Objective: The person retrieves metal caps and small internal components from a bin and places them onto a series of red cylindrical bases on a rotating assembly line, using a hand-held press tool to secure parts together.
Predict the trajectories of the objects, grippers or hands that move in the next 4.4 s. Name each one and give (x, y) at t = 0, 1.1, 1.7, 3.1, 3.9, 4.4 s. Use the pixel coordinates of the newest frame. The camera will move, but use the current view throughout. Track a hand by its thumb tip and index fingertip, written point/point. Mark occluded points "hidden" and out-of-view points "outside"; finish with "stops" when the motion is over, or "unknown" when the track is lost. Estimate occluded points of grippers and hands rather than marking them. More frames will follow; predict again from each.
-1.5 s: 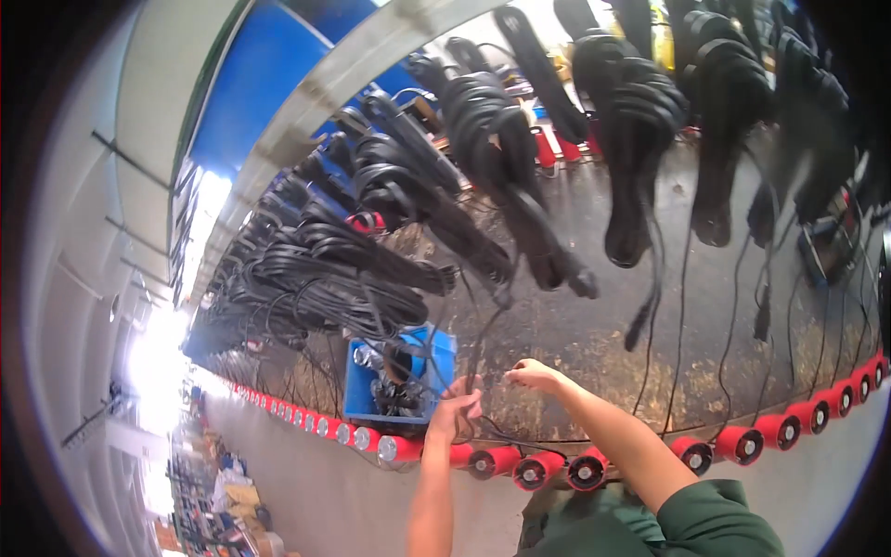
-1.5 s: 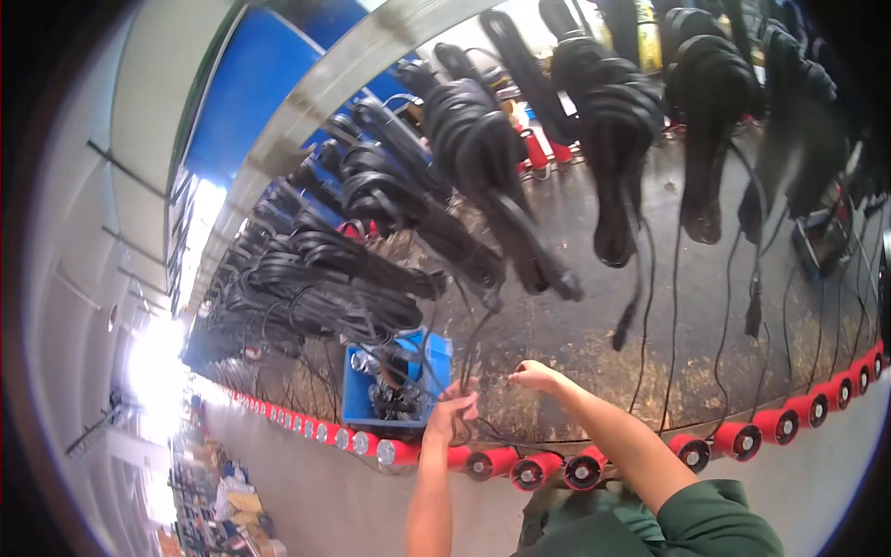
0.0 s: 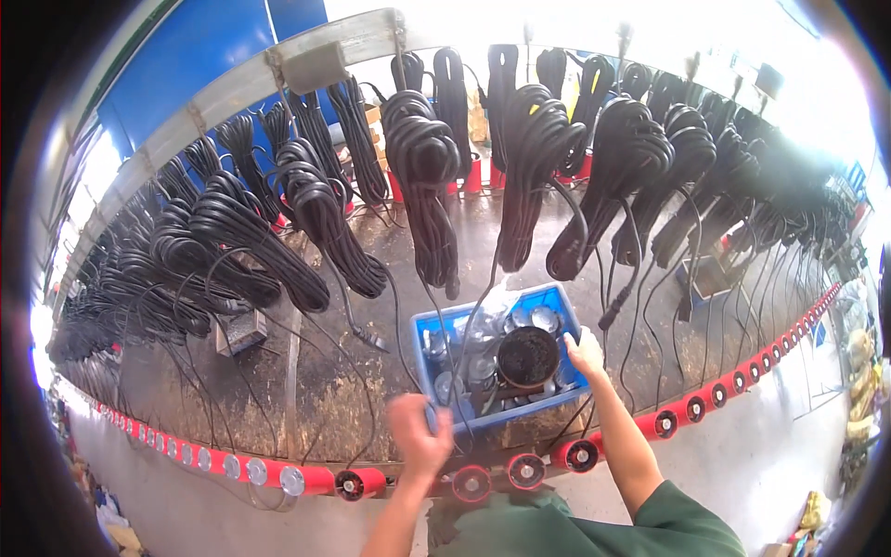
round silver metal cap: hidden hidden hidden (447, 425) (423, 463) (330, 497)
left hand: (444, 412)/(426, 401) (453, 395)/(461, 387) (452, 394)/(451, 388) (451, 450)/(433, 397) (411, 473)/(405, 441) (319, 502)/(316, 478)
right hand: (565, 335)/(579, 328) (555, 362)/(555, 354) (531, 352)/(535, 351) (476, 429)/(487, 418) (550, 377)/(550, 374) (518, 393)/(517, 386)

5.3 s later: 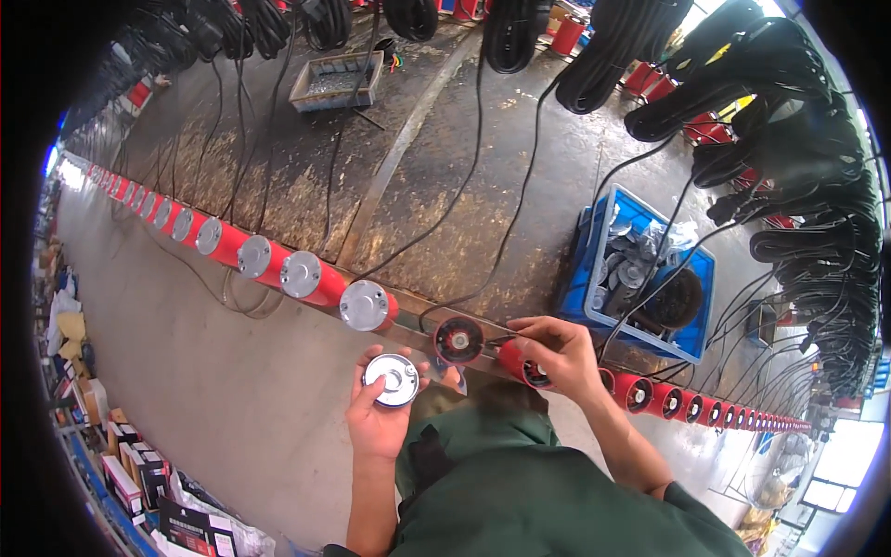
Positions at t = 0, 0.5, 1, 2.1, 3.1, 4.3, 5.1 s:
round silver metal cap: (390, 380) (397, 384) (403, 368) (407, 381) (411, 375) (462, 342) (461, 344)
left hand: (380, 380)/(377, 346) (388, 383)/(385, 353) (395, 364)/(394, 335) (395, 372)/(400, 349) (392, 366)/(402, 345) (480, 370)/(443, 312) (475, 366)/(450, 317)
right hand: (521, 342)/(517, 339) (468, 355)/(464, 328) (466, 356)/(458, 329) (466, 355)/(462, 329) (467, 372)/(460, 338) (482, 343)/(483, 325) (489, 350)/(483, 329)

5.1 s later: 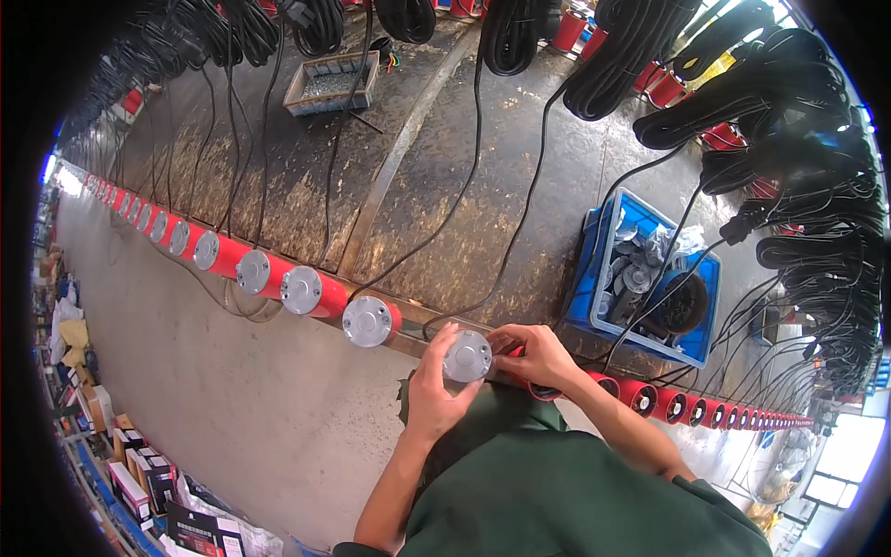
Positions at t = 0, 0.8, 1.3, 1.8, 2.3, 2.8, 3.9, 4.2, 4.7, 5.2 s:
round silver metal cap: (466, 356) (463, 357) (468, 358) (467, 360) (466, 359) (458, 362) (456, 364) (444, 369) (448, 368) (452, 365)
hammer: hidden (623, 304) (625, 306) (650, 309) (693, 350) (507, 355) (504, 353) (490, 358) (520, 352) (506, 362)
left hand: (480, 378)/(454, 332) (475, 380)/(458, 349) (491, 381)/(447, 322) (496, 378)/(452, 324) (498, 375)/(456, 322) (492, 366)/(456, 320) (491, 364)/(454, 318) (494, 368)/(454, 322) (500, 362)/(458, 315) (503, 363)/(459, 317)
right hand: (495, 362)/(488, 339) (628, 294)/(623, 295) (634, 325)/(645, 309) (648, 324)/(662, 306) (661, 357)/(653, 365) (508, 380)/(521, 365) (505, 378)/(522, 368) (497, 383)/(507, 367) (514, 372)/(528, 362) (505, 379)/(514, 364)

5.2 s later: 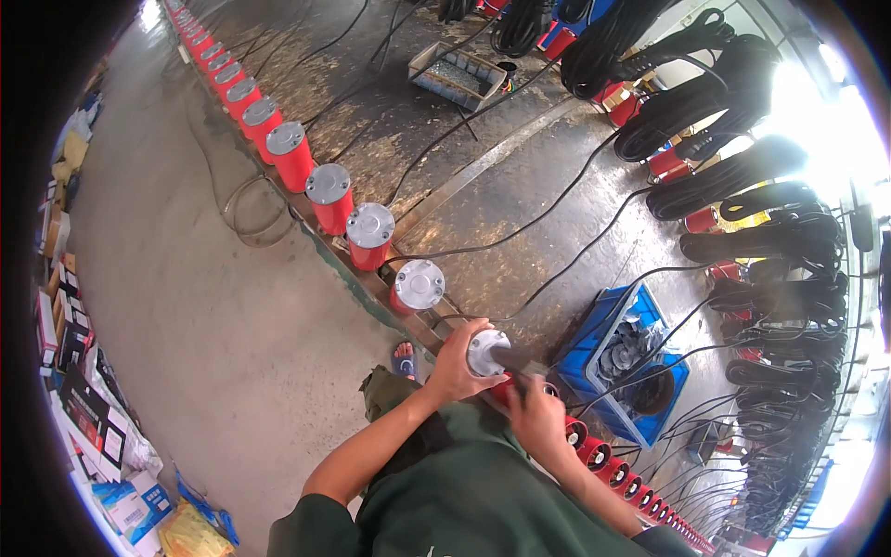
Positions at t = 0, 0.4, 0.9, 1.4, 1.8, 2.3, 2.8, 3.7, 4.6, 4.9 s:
round silver metal cap: (489, 352) (497, 351) (473, 343) (448, 331) (552, 343) (552, 343) (477, 337) (474, 342) (482, 346) (480, 346)
hammer: (522, 370) (498, 370) (631, 349) (600, 336) (619, 347) stops
green-handled pliers: hidden hidden hidden hidden (616, 376) (559, 394) (545, 379) (546, 389) (545, 401) (537, 395)
red cylindrical base: (483, 356) (482, 355) (479, 350) (467, 343) (529, 346) (529, 346) (472, 343) (441, 328) stops
left hand: (504, 376)/(487, 320) (491, 376)/(487, 326) (475, 349)/(458, 317) (436, 311)/(440, 300) (561, 346)/(566, 350) (546, 417)/(545, 429) (499, 384)/(488, 324) (506, 378)/(500, 332) stops
right hand: (509, 387)/(521, 378) (488, 397)/(505, 396) (597, 350)/(609, 345) (603, 344)/(592, 342) (600, 403)/(606, 403) (569, 403)/(540, 385) (573, 389)/(559, 362) (579, 385)/(572, 373) (550, 437)/(554, 427) (541, 434)/(545, 431)

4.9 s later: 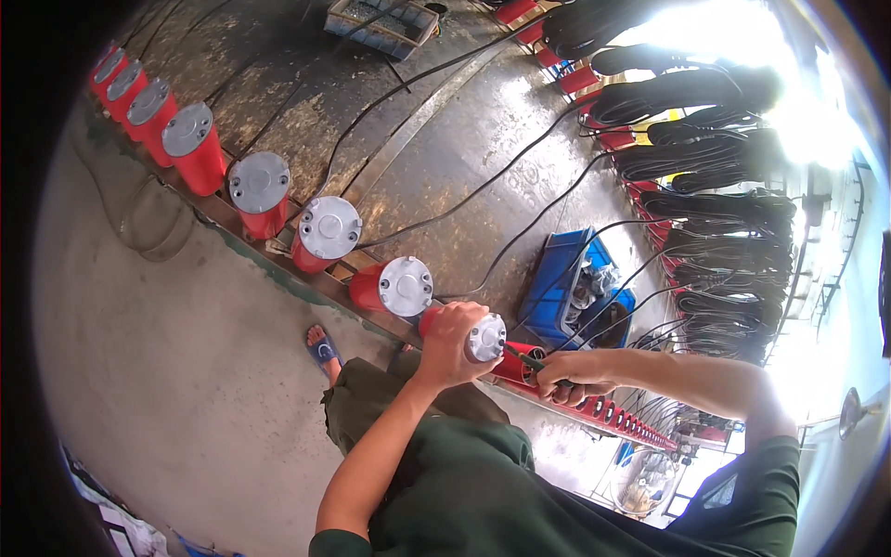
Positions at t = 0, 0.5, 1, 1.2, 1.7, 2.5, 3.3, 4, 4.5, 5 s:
round silver metal cap: hidden hidden hidden hidden hidden hidden hidden hidden (584, 308) (572, 354)
green-handled pliers: (535, 363) (513, 326) (516, 349) (513, 324) (516, 334) (507, 337) hidden hidden hidden hidden
round dark bowl: (606, 324) (606, 324) (606, 324) (606, 324) (606, 324) (606, 324) (603, 321) (577, 310) (604, 323) (604, 323)
left hand: (498, 354)/(488, 310) (498, 354)/(487, 310) (498, 352)/(488, 308) (500, 352)/(490, 309) (499, 353)/(490, 309) (480, 352)/(484, 331) (577, 316)/(582, 308) (552, 294)/(549, 286) (579, 312)/(579, 309) (571, 346)/(566, 342)
right hand: (551, 399)/(549, 394) (565, 343)/(535, 311) (533, 388)/(534, 383) (555, 352)/(548, 328) (546, 376)/(543, 366) (501, 317)/(483, 327) (612, 316)/(627, 305) (582, 302)/(581, 301) (606, 329)/(604, 327) (628, 346)/(621, 345)

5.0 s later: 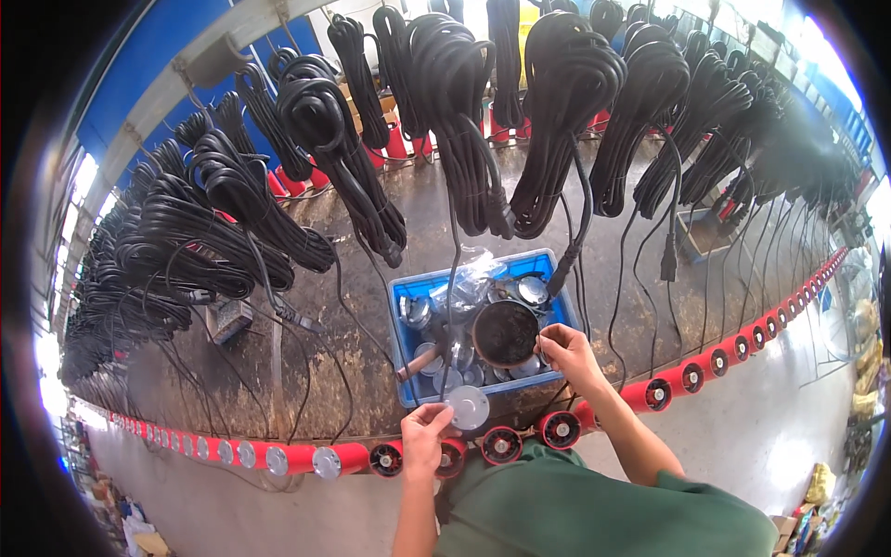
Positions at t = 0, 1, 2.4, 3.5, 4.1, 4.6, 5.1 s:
round silver metal cap: (466, 408) (421, 427) (354, 496) (364, 497) stops
left hand: (447, 406)/(447, 403) (424, 450)/(399, 400) (339, 501)/(337, 482) (349, 496)/(348, 483) (353, 496)/(352, 484) stops
right hand: (538, 339)/(537, 341) (444, 410)/(446, 396) (444, 408)/(444, 406) (399, 463)/(393, 456) (397, 456)/(392, 450) (402, 463)/(394, 457) (398, 461)/(388, 452)

